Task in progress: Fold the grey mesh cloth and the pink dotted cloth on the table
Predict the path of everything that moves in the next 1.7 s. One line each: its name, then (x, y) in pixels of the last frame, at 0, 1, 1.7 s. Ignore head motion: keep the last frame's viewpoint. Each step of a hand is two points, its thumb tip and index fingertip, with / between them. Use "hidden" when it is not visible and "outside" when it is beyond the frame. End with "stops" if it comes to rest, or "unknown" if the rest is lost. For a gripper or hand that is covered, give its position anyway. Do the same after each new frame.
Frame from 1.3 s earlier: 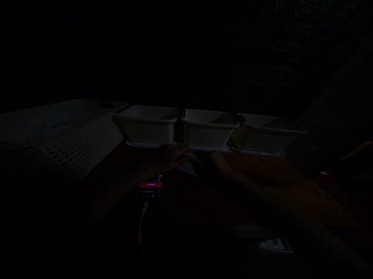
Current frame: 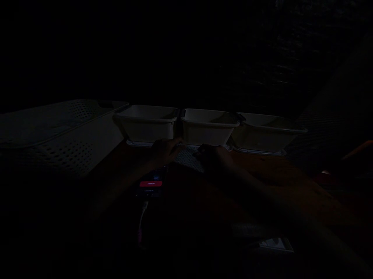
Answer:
left hand: (185, 146)/(183, 146) (185, 146)/(184, 145) (192, 157)/(193, 152)
right hand: (197, 154)/(199, 154) (198, 161)/(196, 148) (197, 166)/(189, 158)

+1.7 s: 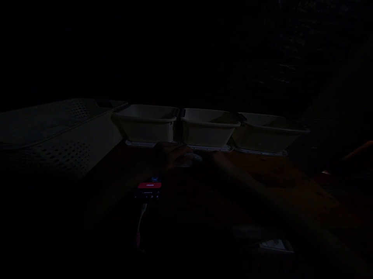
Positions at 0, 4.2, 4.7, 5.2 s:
left hand: (192, 158)/(193, 153) (168, 139)/(176, 123) (169, 138)/(175, 124) (162, 133)/(166, 131)

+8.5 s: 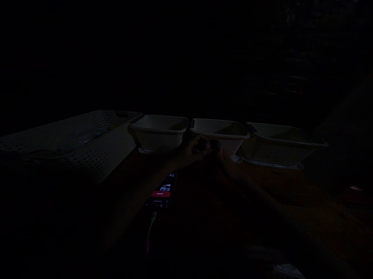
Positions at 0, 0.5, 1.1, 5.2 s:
pink dotted cloth: (211, 150) (210, 155) (209, 162) (211, 195)
left hand: (209, 151)/(207, 144) (193, 142)/(196, 141) (205, 150)/(206, 149) (191, 172)/(194, 164)
right hand: (213, 148)/(204, 150) (224, 144)/(226, 141) (211, 154)/(207, 143) (193, 178)/(188, 162)

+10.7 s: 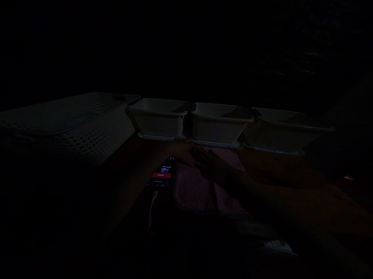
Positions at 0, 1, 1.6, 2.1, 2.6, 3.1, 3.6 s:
right hand: (196, 165)/(191, 152) (197, 171)/(196, 154) (213, 174)/(208, 156) (215, 173)/(208, 157) (197, 159)/(193, 147) (198, 161)/(197, 149) (208, 163)/(205, 151)

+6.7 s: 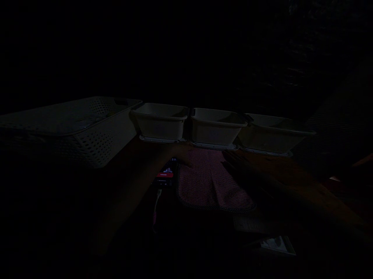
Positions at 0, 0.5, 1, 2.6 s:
left hand: (190, 166)/(197, 151) (191, 167)/(197, 151) (188, 152)/(195, 154) (189, 153)/(194, 153)
right hand: (224, 167)/(223, 159) (218, 162)/(215, 154) (192, 162)/(187, 155) (183, 166)/(178, 156)

